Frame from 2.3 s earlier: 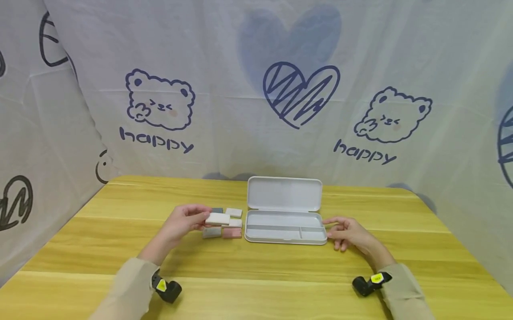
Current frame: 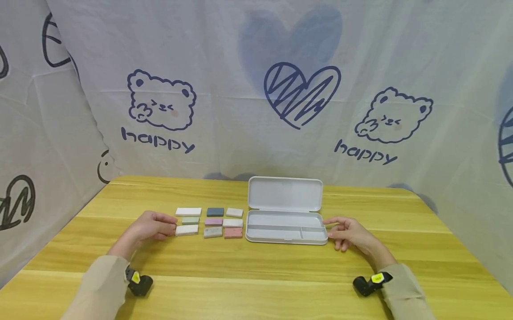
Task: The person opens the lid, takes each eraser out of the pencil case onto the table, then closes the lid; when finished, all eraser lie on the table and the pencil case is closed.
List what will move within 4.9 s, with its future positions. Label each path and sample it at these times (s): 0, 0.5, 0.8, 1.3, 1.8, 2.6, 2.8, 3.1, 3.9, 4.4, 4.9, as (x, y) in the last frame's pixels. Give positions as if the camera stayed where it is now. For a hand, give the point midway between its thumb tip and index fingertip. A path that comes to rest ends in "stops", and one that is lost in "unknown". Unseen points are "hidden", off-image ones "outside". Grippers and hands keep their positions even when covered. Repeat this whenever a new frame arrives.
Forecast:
white pencil case lid: (285, 194) (285, 194) (285, 194) (285, 194) (285, 194) (285, 194) (285, 194) (285, 194) (286, 194) (286, 196) (288, 206)
left hand: (180, 222) (184, 214) (194, 208) (212, 201) (232, 192) (253, 173) (259, 171) (264, 172) (266, 176) (267, 180) (269, 199)

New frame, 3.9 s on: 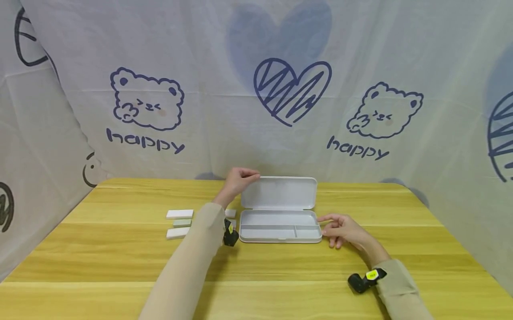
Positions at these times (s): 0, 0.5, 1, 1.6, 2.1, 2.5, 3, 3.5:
white pencil case lid: (279, 193) (279, 195) (281, 205) (282, 220) stops
left hand: (258, 175) (259, 179) (261, 198) (264, 224) (269, 226) (270, 229) (273, 230) (274, 230)

